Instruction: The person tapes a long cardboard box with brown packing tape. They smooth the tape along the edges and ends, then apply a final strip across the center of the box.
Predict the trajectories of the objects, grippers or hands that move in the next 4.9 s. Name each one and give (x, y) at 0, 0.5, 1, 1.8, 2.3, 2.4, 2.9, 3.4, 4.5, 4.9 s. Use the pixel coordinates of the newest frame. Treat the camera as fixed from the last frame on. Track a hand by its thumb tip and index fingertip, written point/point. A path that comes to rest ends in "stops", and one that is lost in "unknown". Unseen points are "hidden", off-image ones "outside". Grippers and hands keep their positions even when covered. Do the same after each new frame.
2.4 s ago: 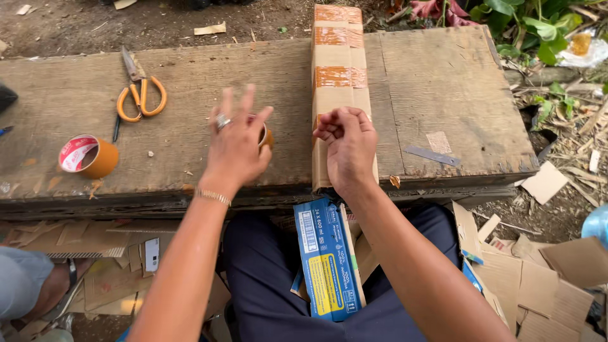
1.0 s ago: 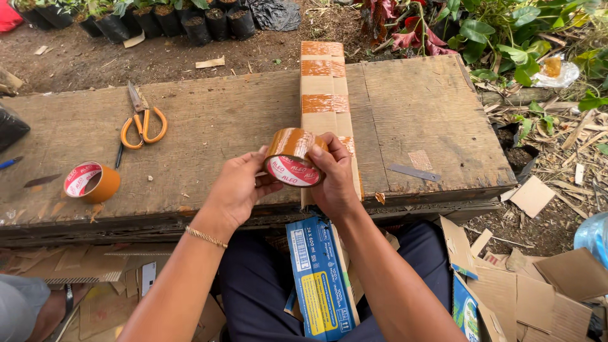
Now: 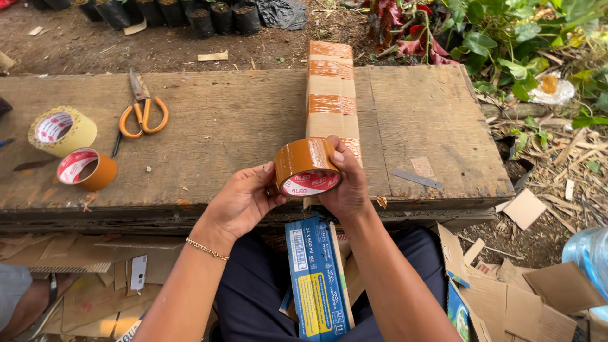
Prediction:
brown packing tape roll: (308, 168) (313, 172) (317, 178) (356, 170) (401, 185) (400, 188) (398, 191) stops
left hand: (267, 163)/(284, 170) (276, 176)/(275, 178) (275, 187)/(267, 173) (290, 166)/(283, 156) (301, 178)/(291, 171) (302, 179)/(291, 171) (304, 178)/(288, 169) (301, 178)/(286, 171) (301, 182)/(284, 162) (304, 187)/(299, 175)
right hand: (337, 153)/(329, 154) (342, 142)/(337, 164) (344, 150)/(343, 171) (351, 148)/(354, 159) (385, 168)/(396, 170) (386, 166)/(398, 167) (387, 169)/(397, 173) (385, 170)/(395, 173) (382, 173)/(393, 177) (385, 174)/(394, 178)

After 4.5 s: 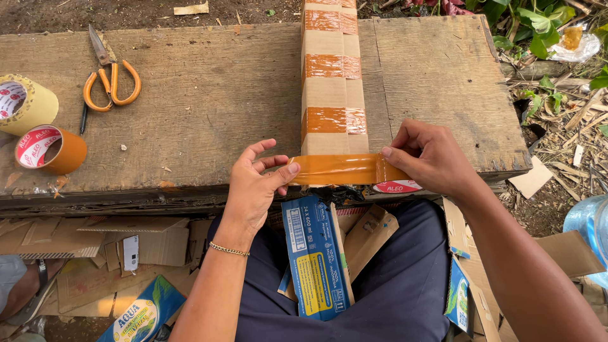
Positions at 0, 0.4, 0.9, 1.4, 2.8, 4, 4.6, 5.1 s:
brown packing tape roll: (397, 173) (399, 175) (398, 173) (399, 175) (396, 178) (369, 178) (338, 177) (334, 177)
long cardboard box with tape stripes: (333, 82) (333, 82) (333, 82) (333, 82) (333, 82) (324, 91) stops
left hand: (295, 166)/(276, 140) (299, 169)/(293, 154) (305, 169)/(305, 165) (288, 150)/(273, 137) (394, 114)/(324, 62) (327, 116)/(298, 84) (378, 216)/(291, 172) (365, 189)/(287, 183)
right hand: (386, 152)/(398, 156) (389, 153)/(400, 157) (389, 152)/(400, 156) (389, 154)/(400, 157) (384, 156)/(397, 161) (348, 163)/(344, 160) (314, 157)/(310, 158) (305, 160)/(308, 153)

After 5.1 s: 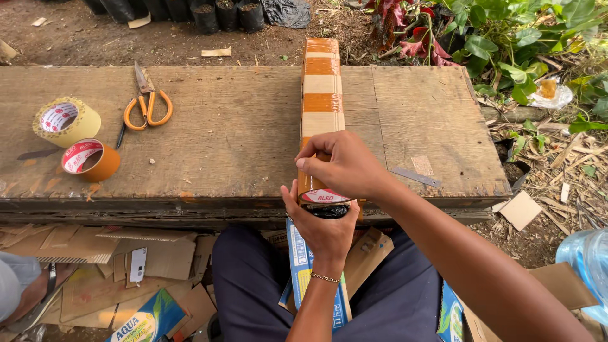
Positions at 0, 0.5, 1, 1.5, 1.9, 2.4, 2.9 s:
brown packing tape roll: (326, 181) (347, 176) (352, 178) (358, 177) (358, 178) (368, 181) (371, 196)
left hand: (355, 200)/(287, 188) (349, 199)/(291, 182) (348, 200)/(292, 182) (301, 211)/(267, 172) (362, 129)/(308, 78) (341, 142)/(326, 87) (336, 140)/(330, 91)
right hand: (302, 165)/(305, 161) (321, 162)/(337, 165) (332, 163)/(345, 168) (340, 159)/(351, 165) (345, 161)/(347, 168) (357, 161)/(373, 181) (360, 184)/(379, 197)

